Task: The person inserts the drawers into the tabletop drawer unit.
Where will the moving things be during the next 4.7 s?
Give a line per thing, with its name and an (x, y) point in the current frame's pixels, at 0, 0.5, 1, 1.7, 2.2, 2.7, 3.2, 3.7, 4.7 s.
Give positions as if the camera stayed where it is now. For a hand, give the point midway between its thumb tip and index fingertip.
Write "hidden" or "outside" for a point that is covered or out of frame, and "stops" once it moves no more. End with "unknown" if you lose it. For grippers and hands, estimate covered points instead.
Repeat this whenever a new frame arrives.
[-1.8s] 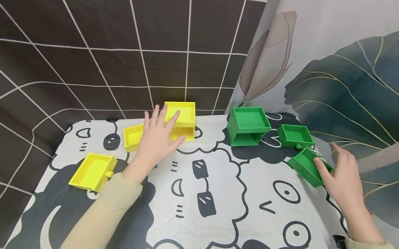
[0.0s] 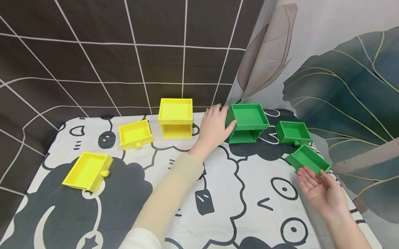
green drawer: (308, 161) (308, 161) (308, 161) hidden hidden (298, 155) (278, 149) (260, 146) (253, 142)
left hand: (234, 113) (238, 115) (240, 109) stops
right hand: (318, 170) (306, 174) (304, 173) unknown

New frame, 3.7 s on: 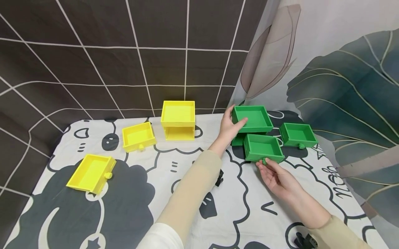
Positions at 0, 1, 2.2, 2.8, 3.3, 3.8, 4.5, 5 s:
green drawer: (263, 149) (256, 145) (254, 139) (252, 133) stops
right hand: (268, 160) (261, 156) (259, 144) (254, 136) (254, 137) (259, 145) (281, 154) (296, 155)

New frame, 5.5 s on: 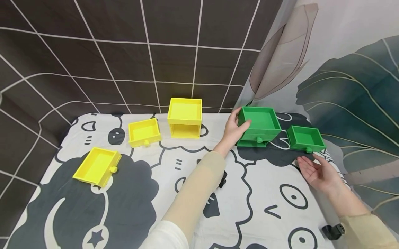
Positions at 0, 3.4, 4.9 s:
green drawer: (306, 139) (301, 147) (272, 158)
right hand: (312, 156) (306, 159) (278, 171)

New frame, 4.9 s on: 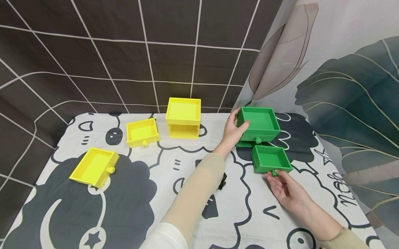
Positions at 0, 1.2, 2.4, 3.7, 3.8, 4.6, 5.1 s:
green drawer: (271, 159) (257, 153) (256, 149) (253, 143) stops
left hand: (247, 114) (247, 114) (248, 114) (248, 114) (248, 114) (247, 113) (240, 119)
right hand: (277, 172) (263, 164) (260, 157) (256, 145) (256, 145) (257, 149) (258, 144)

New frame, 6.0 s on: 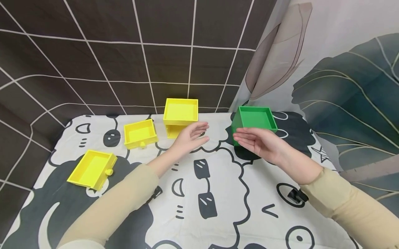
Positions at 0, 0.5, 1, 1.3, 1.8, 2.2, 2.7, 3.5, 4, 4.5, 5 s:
left hand: (210, 131) (187, 138) (158, 146) (147, 150) (140, 151) (139, 147) (141, 143) (145, 142) (144, 138) (141, 139) (139, 145)
right hand: (243, 130) (231, 120) (217, 109) (206, 105) (201, 105) (197, 106) (196, 107) (196, 110) stops

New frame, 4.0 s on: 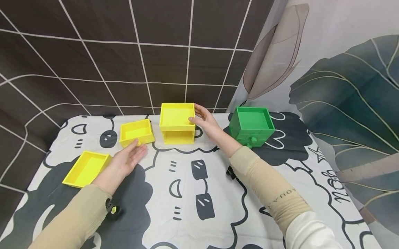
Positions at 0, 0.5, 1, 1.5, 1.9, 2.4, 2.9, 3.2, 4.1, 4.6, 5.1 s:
yellow drawer: (137, 133) (134, 133) (133, 137) (135, 146) (148, 148) (162, 148) (170, 147) (173, 146) (178, 144) (177, 141) (178, 138)
left hand: (141, 139) (138, 139) (136, 146) (138, 160) (152, 164) (165, 164) (173, 162) (177, 162) (183, 157) (183, 152) (183, 144)

